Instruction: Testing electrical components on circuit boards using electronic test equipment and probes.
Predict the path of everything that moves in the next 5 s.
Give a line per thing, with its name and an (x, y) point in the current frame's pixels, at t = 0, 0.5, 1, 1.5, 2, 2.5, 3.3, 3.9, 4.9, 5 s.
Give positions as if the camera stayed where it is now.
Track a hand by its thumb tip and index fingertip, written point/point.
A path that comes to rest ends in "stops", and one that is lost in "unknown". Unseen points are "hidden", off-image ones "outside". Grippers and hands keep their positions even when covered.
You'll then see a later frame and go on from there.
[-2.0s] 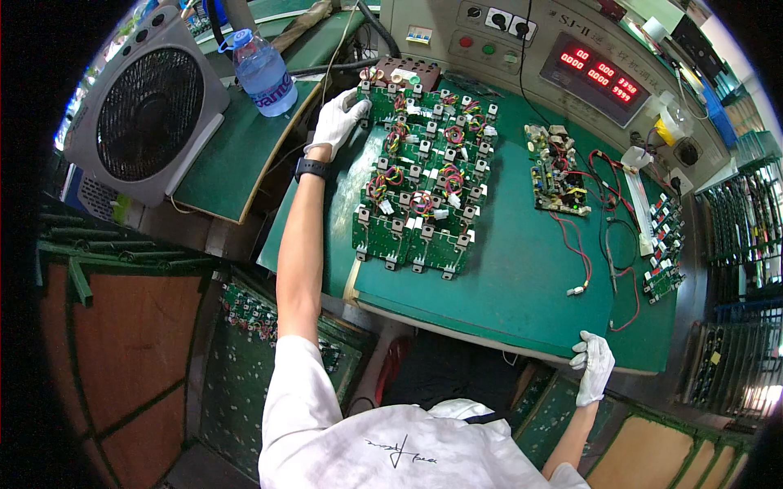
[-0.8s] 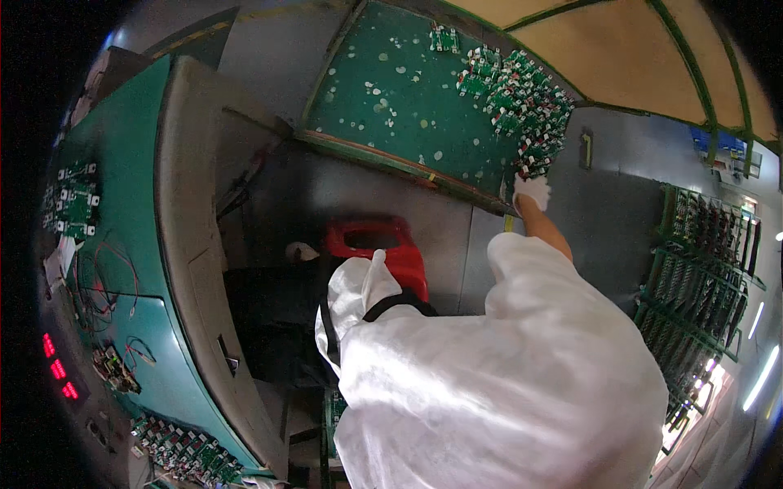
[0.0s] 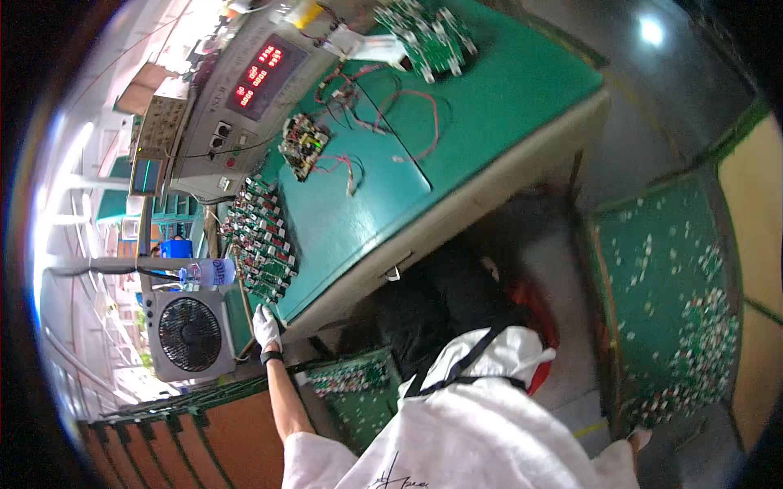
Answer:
green circuit board with red capacitors: (648, 391) (627, 345) (577, 264) (324, 212) (322, 214) (314, 217) (324, 208) stops
white connector with red wires: (351, 188) (351, 188) (351, 188) (350, 184) (361, 167) (328, 176) (327, 180) (320, 180) (300, 197) (302, 199)
left hand: (262, 303)/(258, 301) (266, 306)/(261, 305) (342, 285)/(370, 264) (296, 206)/(305, 193) (301, 212)/(306, 205) (314, 230)/(303, 227) (326, 196)/(312, 193) (324, 194)/(312, 192) (327, 203)/(314, 198) (325, 210)/(307, 199)
right hand: (624, 403)/(631, 405) (650, 415)/(654, 415) (593, 296)/(595, 279) (352, 198)/(325, 189) (355, 168)/(348, 163) (326, 178)/(324, 171) (327, 173)/(324, 168) (324, 173)/(320, 167) (313, 187)/(307, 181) (307, 176)/(299, 166)

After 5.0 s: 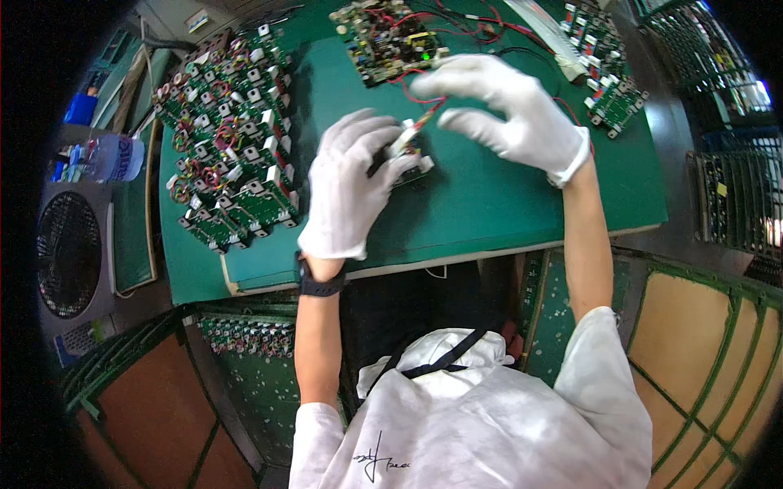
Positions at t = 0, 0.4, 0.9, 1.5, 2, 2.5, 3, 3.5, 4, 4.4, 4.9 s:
green circuit board with red capacitors: (407, 160) (391, 163) (391, 163) (391, 163) (386, 156) (401, 141) stops
white connector with red wires: (409, 133) (452, 132) stops
gray oscilloscope probe: (531, 108) (531, 108) (531, 113) (639, 199) (452, 183) (494, 156) (570, 89) (665, 321) (517, 168) (509, 113) (516, 83)
red ground lead with clip: (594, 147) (594, 147) (573, 182) (532, 232) (422, 241) (479, 242) (471, 199) (530, 146) (408, 95) (407, 45) (396, 39)
left hand: (410, 161)/(393, 129) (513, 244)/(510, 208) (559, 198)/(558, 177) (422, 257)/(464, 231) (343, 208)/(342, 191) (409, 236)/(401, 229) (321, 234)/(360, 245) (457, 259)/(482, 273) (313, 126)/(343, 154) (350, 130)/(356, 116) (357, 130)/(357, 109)
right hand: (458, 115)/(443, 85) (552, 90)/(559, 123) (499, 79)/(526, 80) (624, 124)/(586, 111) (440, 143)/(424, 161) (491, 105)/(479, 133) (612, 68)/(578, 63) (719, 210)/(682, 184) (505, 147)/(489, 147) (508, 94)/(492, 105) (548, 68)/(524, 69)

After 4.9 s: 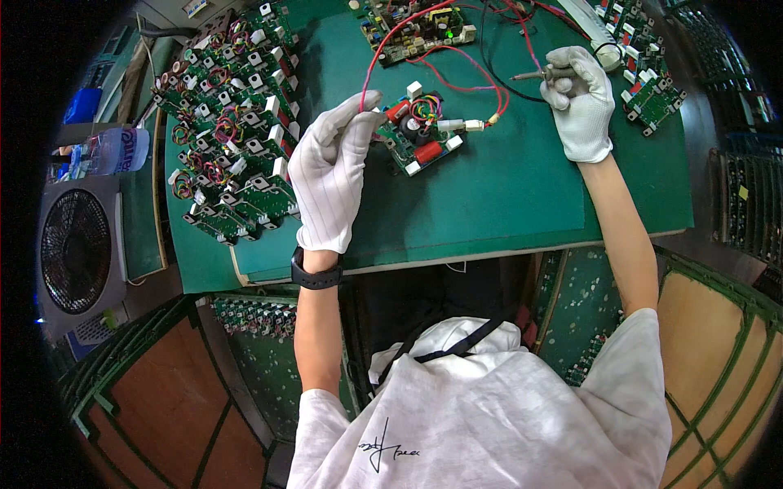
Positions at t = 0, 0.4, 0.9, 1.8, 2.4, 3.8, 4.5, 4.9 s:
gray oscilloscope probe: (548, 73) (514, 64) (504, 67) (483, 84) (486, 89) (498, 99) (530, 56) (407, 76)
red ground lead with clip: (410, 18) (374, 16) (376, 20) (346, 55) (377, 43) (389, 71) (385, 64) (348, 89)
left hand: (368, 120)/(368, 96) (374, 120)/(373, 98) (384, 124)/(382, 101) (380, 150)/(370, 147) (397, 150)/(389, 135) (403, 158)/(397, 143) (394, 148)/(383, 138) (394, 149)/(382, 145)
right hand: (579, 56)/(553, 55) (536, 51)/(512, 51) (513, 57)/(499, 50) (454, 93)/(452, 83) (465, 98)/(461, 90) (484, 105)/(481, 114) (501, 65)/(494, 65) (393, 104)/(401, 94)

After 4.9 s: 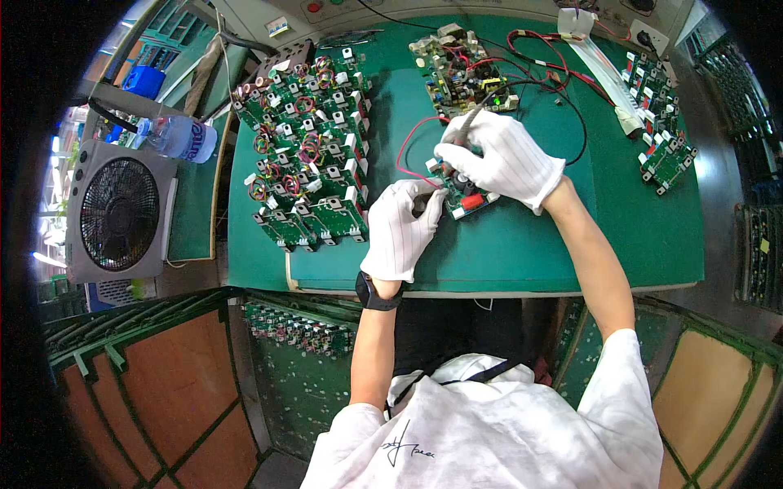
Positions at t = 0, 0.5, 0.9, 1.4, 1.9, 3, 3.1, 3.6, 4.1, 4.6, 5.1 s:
gray oscilloscope probe: (460, 134) (446, 142) (465, 158) (463, 156) (447, 169) (457, 164) (455, 162) (466, 180) (480, 166) (468, 181) (467, 166)
red ground lead with clip: (410, 137) (387, 141) (416, 149) (414, 151) (401, 158) (419, 147) (418, 146) (434, 147) (421, 147) stops
left hand: (442, 193)/(432, 189) (427, 187)/(419, 190) (451, 199)/(441, 199) (438, 192)/(429, 187) (427, 191)/(421, 191) (440, 196)/(433, 187) stops
right hand: (447, 156)/(454, 149) (429, 157)/(440, 149) (452, 174)/(457, 167) (448, 179)/(453, 165) (436, 191)/(449, 177) (447, 193)/(454, 181) (446, 192)/(453, 180) (454, 194)/(454, 176) (454, 191)/(456, 176) (451, 192)/(461, 184) (453, 193)/(459, 183)

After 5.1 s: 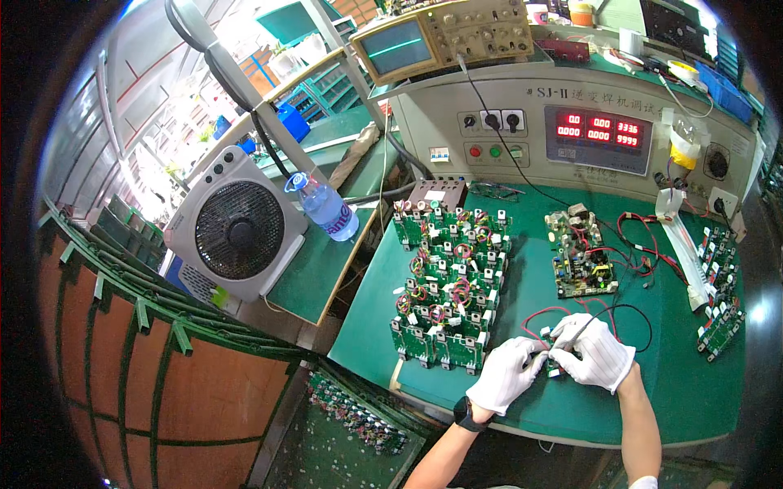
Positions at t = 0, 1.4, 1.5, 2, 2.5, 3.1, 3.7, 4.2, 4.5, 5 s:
green circuit board with red capacitors: (554, 357) (554, 357) (554, 357) (554, 357) (554, 357) (554, 357) (579, 354) (576, 359) (566, 357) (563, 358)
white connector with red wires: hidden hidden hidden hidden hidden (596, 354) (593, 340) (624, 335) (619, 361) hidden
gray oscilloscope probe: (571, 339) (573, 337) (573, 338) (573, 337) (596, 335) (681, 358) (679, 346) stops
red ground lead with clip: (538, 313) (539, 313) (539, 314) (539, 311) (545, 320) (633, 411) stops
left hand: (545, 357)/(542, 348) (545, 355)/(541, 347) (545, 355)/(541, 346) (544, 354)/(541, 346) (548, 356)/(544, 350) (618, 433)/(612, 431) (585, 342)/(583, 336) (585, 347)/(586, 339) (550, 344)/(563, 311) (527, 377)/(532, 342)
right hand: (555, 357)/(561, 350) (556, 357)/(560, 351) (555, 358)/(560, 351) (554, 357)/(559, 349) (576, 346)/(578, 342) (681, 313)/(690, 324) (590, 349)/(596, 337) (620, 349)/(623, 339) (626, 353)/(633, 332) (575, 349)/(573, 329)

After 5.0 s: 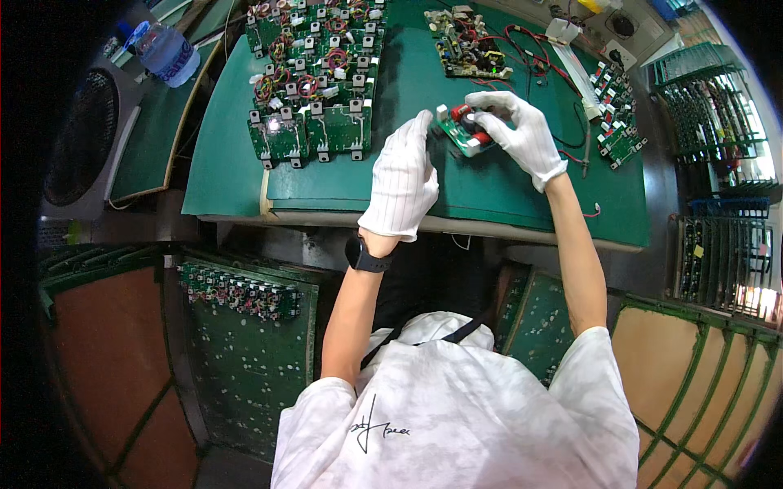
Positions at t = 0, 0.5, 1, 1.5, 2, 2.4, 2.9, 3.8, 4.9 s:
green circuit board with red capacitors: (467, 128) (392, 153) (208, 136) (250, 48) (273, 42) (264, 44) (285, 37) (288, 31) hidden
left hand: (424, 158)/(428, 111) (433, 177)/(397, 123) (249, 139)/(229, 123) (246, 40)/(238, 49) (277, 41)/(244, 42) (276, 42)/(249, 34) (277, 43)/(256, 30) (267, 53)/(252, 30) (525, 239)/(559, 227)
right hand: (481, 117)/(473, 100) (426, 89)/(403, 54) (191, 139)/(206, 93) (241, 35)/(252, 20) (265, 23)/(273, 10) (246, 6)/(271, 2) outside (329, 39)/(333, 40) (602, 132)/(647, 157)

